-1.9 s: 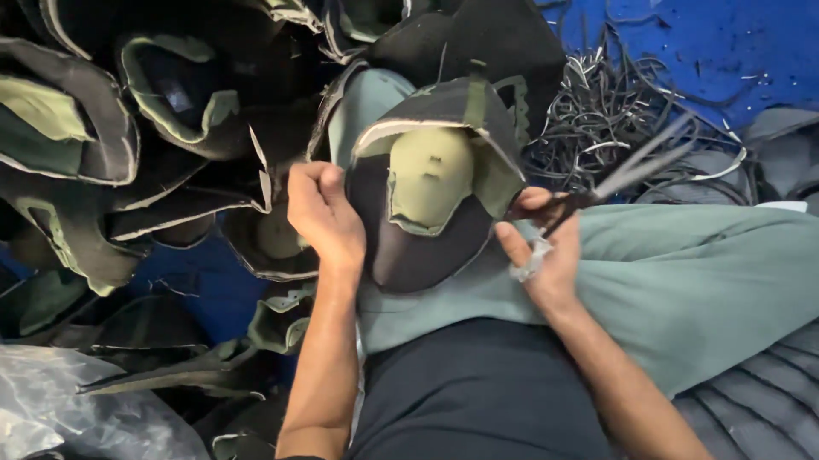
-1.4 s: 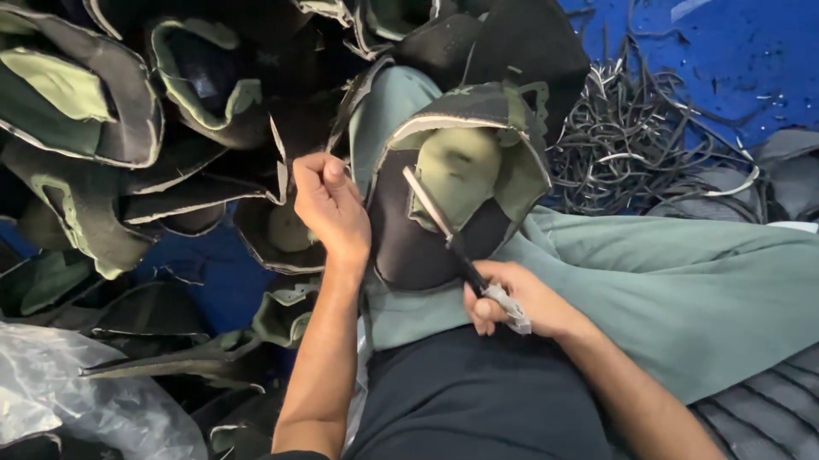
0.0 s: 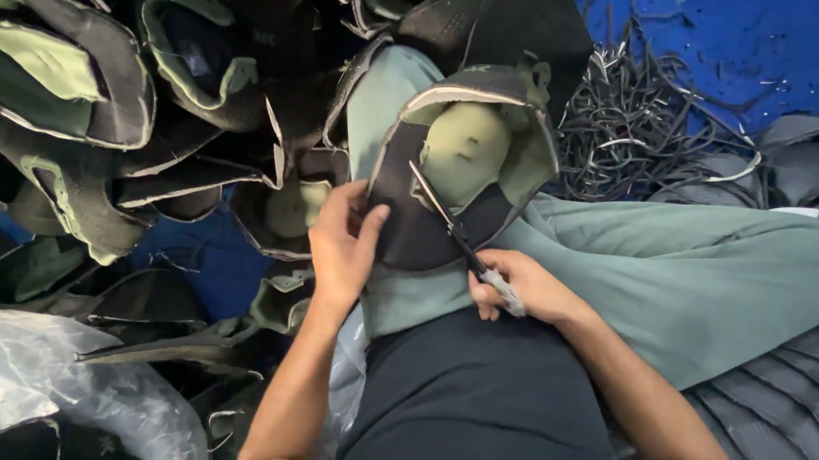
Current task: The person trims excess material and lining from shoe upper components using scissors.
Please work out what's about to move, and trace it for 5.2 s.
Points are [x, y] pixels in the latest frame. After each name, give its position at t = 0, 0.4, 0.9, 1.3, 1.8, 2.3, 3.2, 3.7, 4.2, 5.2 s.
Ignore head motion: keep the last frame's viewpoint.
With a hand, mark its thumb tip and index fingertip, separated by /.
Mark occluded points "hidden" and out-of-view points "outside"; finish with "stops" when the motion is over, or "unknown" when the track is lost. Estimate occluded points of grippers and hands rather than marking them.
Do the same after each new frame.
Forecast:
black-handled scissors: [461, 236] [554, 149] [555, 142] [566, 144] [584, 134] [573, 135] [570, 160] [555, 180] [561, 221] [607, 172]
black shoe upper with green lining: [458, 169] [437, 154] [436, 147] [447, 149] [462, 155] [451, 151] [414, 112] [511, 139] hidden hidden
left hand: [371, 202]/[356, 181] [329, 155]/[326, 155] [345, 238]/[343, 235] [278, 221]/[254, 187] [380, 222]/[408, 203] [367, 245]/[361, 189] [363, 135]/[355, 99] [475, 137]/[480, 96] unknown
right hand: [476, 298]/[485, 293] [502, 194]/[521, 178] [496, 197]/[510, 174] [506, 190]/[520, 166] [517, 174]/[532, 164] [518, 176]/[528, 166] [514, 213]/[521, 206] [533, 201]/[556, 213] [565, 203]/[550, 205] [571, 190]/[556, 204]

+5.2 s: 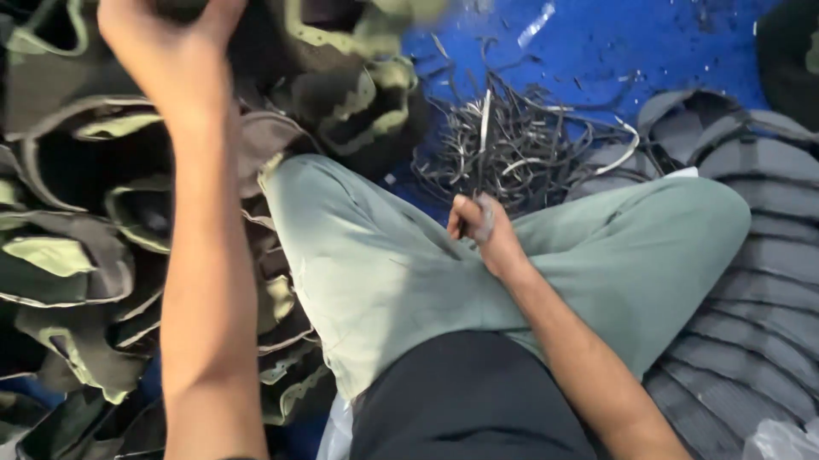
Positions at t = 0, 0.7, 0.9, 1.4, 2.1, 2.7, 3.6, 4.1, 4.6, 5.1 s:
black-handled scissors: [482, 172] [316, 174] [381, 170] [414, 207] [407, 275] [387, 264] [393, 231] [424, 241] [399, 263] [366, 268]
black shoe upper with green lining: hidden [199, 116] [162, 197] [331, 203] [334, 195] [335, 200] [332, 204] [288, 203] [297, 189] [300, 191]
right hand: [460, 200]/[457, 216] [333, 162]/[332, 204] [398, 203]/[386, 232] [422, 271]/[420, 263] [460, 283]/[460, 313] [448, 260]/[436, 304] [415, 280]/[421, 287] [424, 308]/[426, 290] [454, 292]/[445, 311] [413, 289]/[425, 305]

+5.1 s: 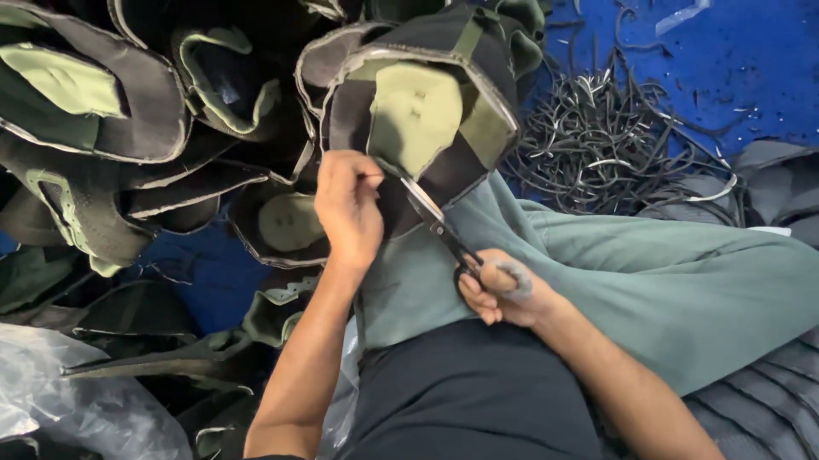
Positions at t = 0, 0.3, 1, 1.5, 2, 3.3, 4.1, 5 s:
black-handled scissors: [440, 230] [443, 249] [437, 230] [419, 232] [425, 223] [541, 136] [433, 232] [561, 159]
black shoe upper with green lining: [420, 121] [420, 121] [421, 122] [416, 125] [423, 129] [422, 135] [431, 164] [430, 171]
left hand: [370, 174]/[372, 172] [368, 177]/[371, 176] [351, 173]/[354, 173] [346, 170]/[342, 167] [316, 148]/[319, 122] [393, 202]/[364, 163] [315, 146]/[312, 150] [190, 175]/[160, 159]
right hand: [489, 273]/[480, 291] [489, 288]/[478, 305] [489, 274]/[474, 292] [473, 262]/[461, 289] [459, 264]/[466, 283] [489, 188]/[500, 172] [471, 286]/[457, 298] [492, 200]/[509, 170]

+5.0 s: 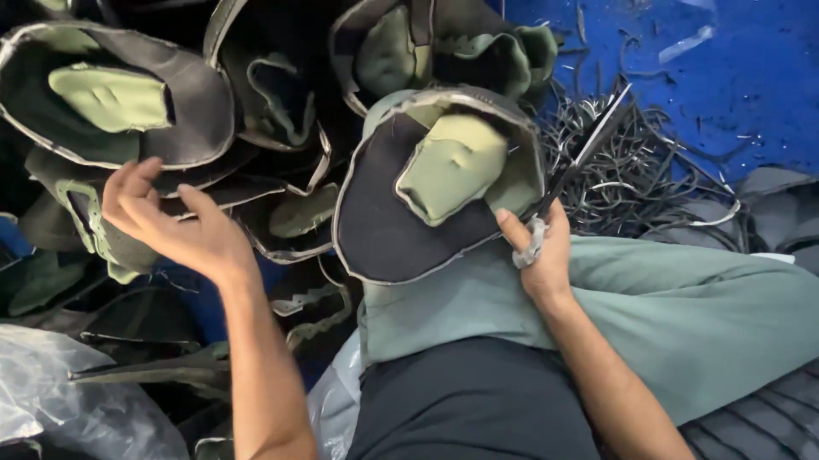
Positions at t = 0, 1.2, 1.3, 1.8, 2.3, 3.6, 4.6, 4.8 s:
black-handled scissors: [567, 172] [570, 169] [559, 171] [505, 225] [549, 213] [562, 196] [549, 212] [416, 241]
black shoe upper with green lining: [438, 183] [436, 159] [444, 162] hidden hidden hidden hidden hidden
black shoe upper with green lining: [294, 220] [294, 220] [294, 220] [294, 220] [294, 220] [316, 193] hidden hidden
left hand: [205, 184]/[178, 169] [416, 267]/[415, 244] [393, 199]/[377, 171] [659, 118]/[672, 69] [546, 155]/[565, 111] [334, 175]/[324, 153] unknown
right hand: [499, 211]/[515, 183] [504, 211]/[518, 200] [495, 214]/[511, 203] [512, 208]/[495, 214] [554, 207]/[540, 199] [537, 204]/[518, 213] [518, 265]/[505, 250] [516, 262]/[417, 321]

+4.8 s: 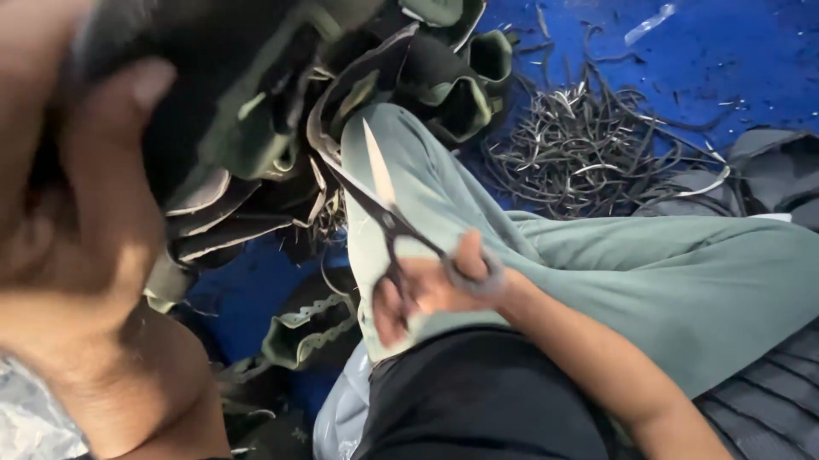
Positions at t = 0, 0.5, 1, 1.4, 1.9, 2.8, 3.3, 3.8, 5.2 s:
black-handled scissors: [393, 224] [520, 146] [548, 139] [460, 231] [412, 237] [415, 239] [418, 234] [406, 194] [454, 246]
black shoe upper with green lining: hidden [265, 126] [405, 147] [407, 151] [407, 152] [407, 152] [416, 170] [423, 173] [403, 141]
right hand: [486, 233]/[402, 300] [479, 208]/[475, 190] [466, 184]/[507, 148] [491, 288]/[477, 291] [451, 272]/[455, 293] [453, 278]/[448, 296] [474, 270]/[450, 299] [474, 220]/[450, 271] [499, 294]/[479, 307]

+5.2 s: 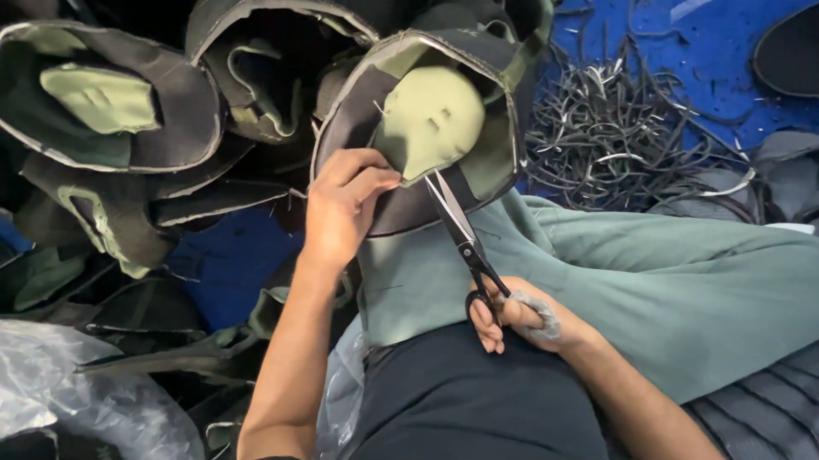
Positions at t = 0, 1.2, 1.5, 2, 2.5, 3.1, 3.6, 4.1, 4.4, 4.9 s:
black-handled scissors: [470, 252] [442, 223] [445, 193] [455, 222] [458, 225] [474, 232] [571, 162] [535, 179] [540, 204] [594, 192]
black shoe upper with green lining: [422, 132] [428, 143] [431, 139] [425, 147] [439, 144] [437, 143] [428, 149] [433, 187] stops
left hand: [390, 183]/[393, 172] [387, 158]/[380, 148] [390, 166]/[388, 158] [257, 167]/[232, 153] [405, 151]/[389, 136] [413, 161]/[400, 158] [440, 217]/[438, 210] [425, 133]/[413, 87] stops
right hand: [517, 311]/[489, 315] [508, 264]/[463, 290] [479, 236]/[466, 267] [481, 274]/[476, 290] [474, 273]/[478, 290] [508, 301]/[486, 300] [493, 202]/[515, 183] [501, 238]/[521, 214] [536, 283]/[569, 233] [595, 237]/[637, 228]

